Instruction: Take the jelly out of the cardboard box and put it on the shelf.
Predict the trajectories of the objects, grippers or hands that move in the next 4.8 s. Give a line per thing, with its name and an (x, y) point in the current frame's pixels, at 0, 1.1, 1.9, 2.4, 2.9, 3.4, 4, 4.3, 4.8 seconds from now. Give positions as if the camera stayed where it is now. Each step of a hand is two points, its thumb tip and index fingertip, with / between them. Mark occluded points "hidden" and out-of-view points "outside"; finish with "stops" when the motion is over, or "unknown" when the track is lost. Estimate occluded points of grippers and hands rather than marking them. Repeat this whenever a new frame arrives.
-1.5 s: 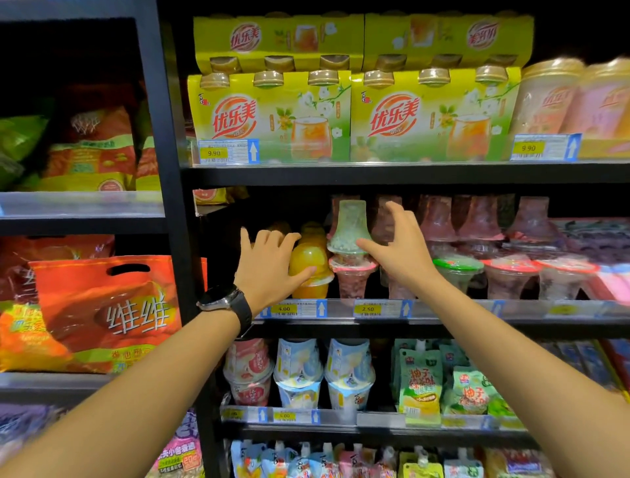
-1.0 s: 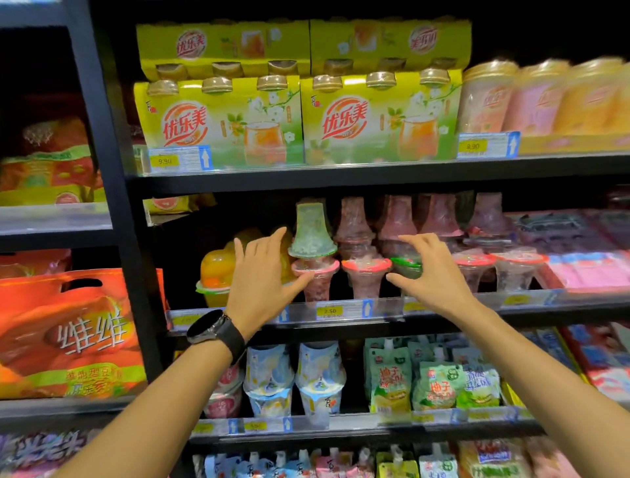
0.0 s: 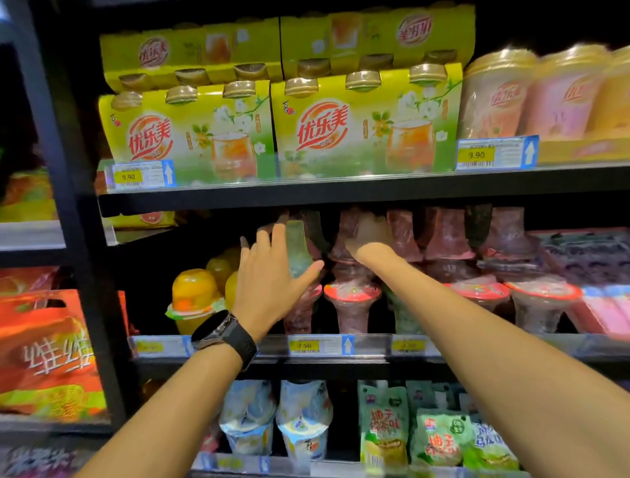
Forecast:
left hand: (320, 261)/(282, 228) (352, 298)/(348, 259) (453, 307)/(443, 263) (437, 308)/(440, 279) (297, 302)/(296, 281) (208, 307)/(191, 269) (204, 316)/(180, 258) (257, 310)/(253, 265) (392, 307)/(394, 268)
right hand: (342, 233)/(352, 226) (429, 310)/(435, 271) (516, 313)/(512, 276) (491, 314)/(482, 277) (453, 311)/(446, 270) (220, 312)/(209, 283) (253, 308)/(242, 282) (358, 316)/(359, 279) (469, 306)/(468, 276)

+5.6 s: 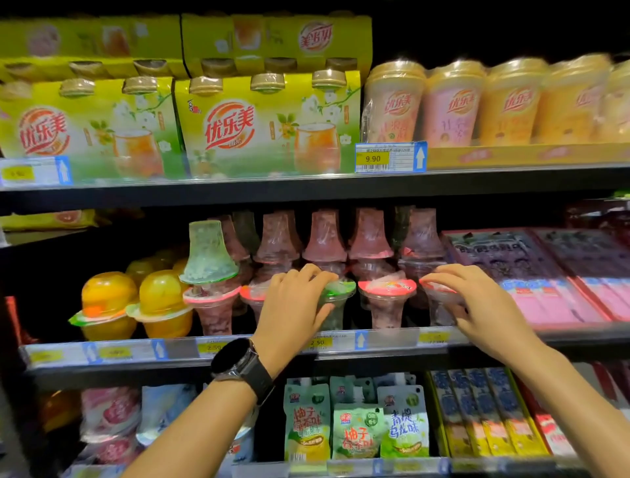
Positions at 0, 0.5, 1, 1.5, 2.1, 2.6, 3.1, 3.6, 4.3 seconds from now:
left hand: (335, 299)/(335, 270) (325, 255)/(307, 263) (329, 237)/(317, 231) (343, 291)/(336, 264) (174, 307)/(162, 277) (128, 318)/(116, 268) (109, 320)/(106, 276) (108, 318)/(100, 270) (233, 316)/(237, 271)
right hand: (452, 311)/(423, 281) (378, 241)/(392, 241) (363, 229)/(376, 216) (367, 295)/(373, 270) (259, 319)/(259, 283) (256, 308)/(246, 285) (143, 318)/(138, 297) (215, 297)/(212, 260) (335, 312)/(321, 289)

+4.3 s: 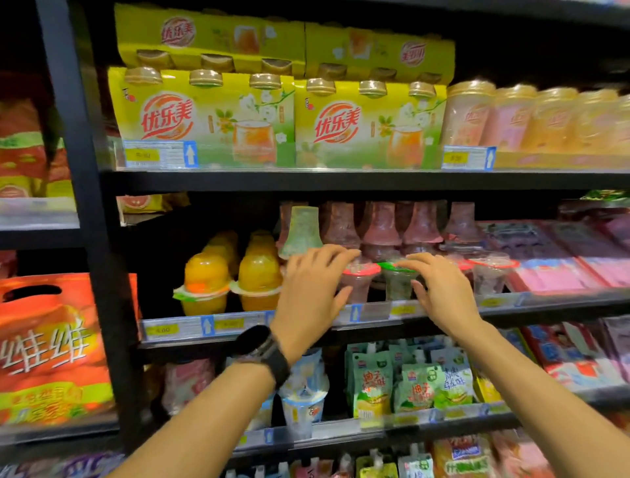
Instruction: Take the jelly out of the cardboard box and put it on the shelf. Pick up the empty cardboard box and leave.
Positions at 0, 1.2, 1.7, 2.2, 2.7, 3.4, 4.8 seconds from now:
left hand: (350, 287)/(355, 248) (428, 275)/(426, 240) (451, 278)/(448, 244) (356, 289)/(356, 263) (261, 364)/(252, 316) outside outside
right hand: (414, 286)/(400, 266) (484, 275)/(479, 241) (489, 278)/(484, 248) (417, 283)/(410, 262) (356, 365)/(364, 319) outside outside

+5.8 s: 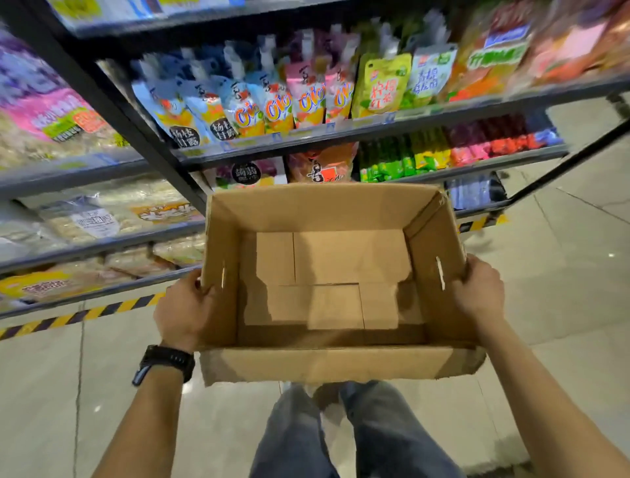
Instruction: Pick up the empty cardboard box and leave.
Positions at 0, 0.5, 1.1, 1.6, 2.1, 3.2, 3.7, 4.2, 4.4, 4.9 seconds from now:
open brown cardboard box: (333, 283) (398, 301) outside outside outside outside outside outside outside outside
left hand: (217, 281)/(207, 282) (233, 220)/(221, 218) (522, 195)/(510, 174) outside outside unknown
right hand: (458, 281)/(456, 270) (612, 323)/(605, 302) outside outside outside outside outside outside outside outside

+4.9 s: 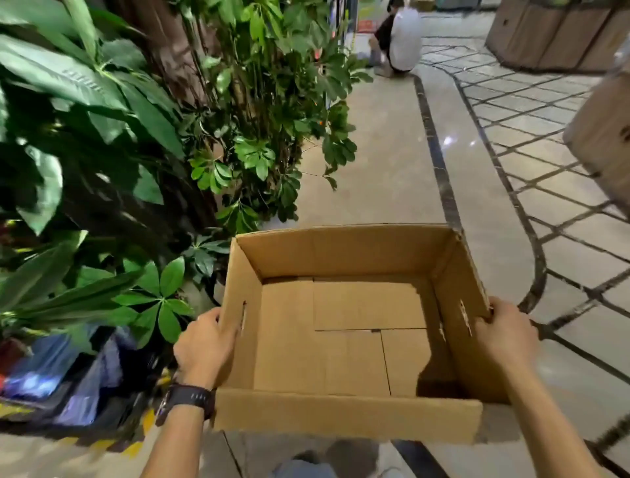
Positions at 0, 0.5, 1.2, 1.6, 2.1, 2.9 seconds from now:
open brown cardboard box: (352, 331) (356, 253) (365, 207) (369, 224) (345, 252) (319, 304)
left hand: (237, 317)/(231, 316) (258, 283)/(247, 284) (309, 259)/(307, 267) (339, 288)/(330, 295) (334, 319)/(324, 323) (312, 351)/(309, 353)
right hand: (481, 315)/(475, 311) (443, 210)/(436, 207) (396, 158)/(391, 161) (379, 173)/(375, 175) (351, 203)/(347, 204) (325, 264)/(321, 264)

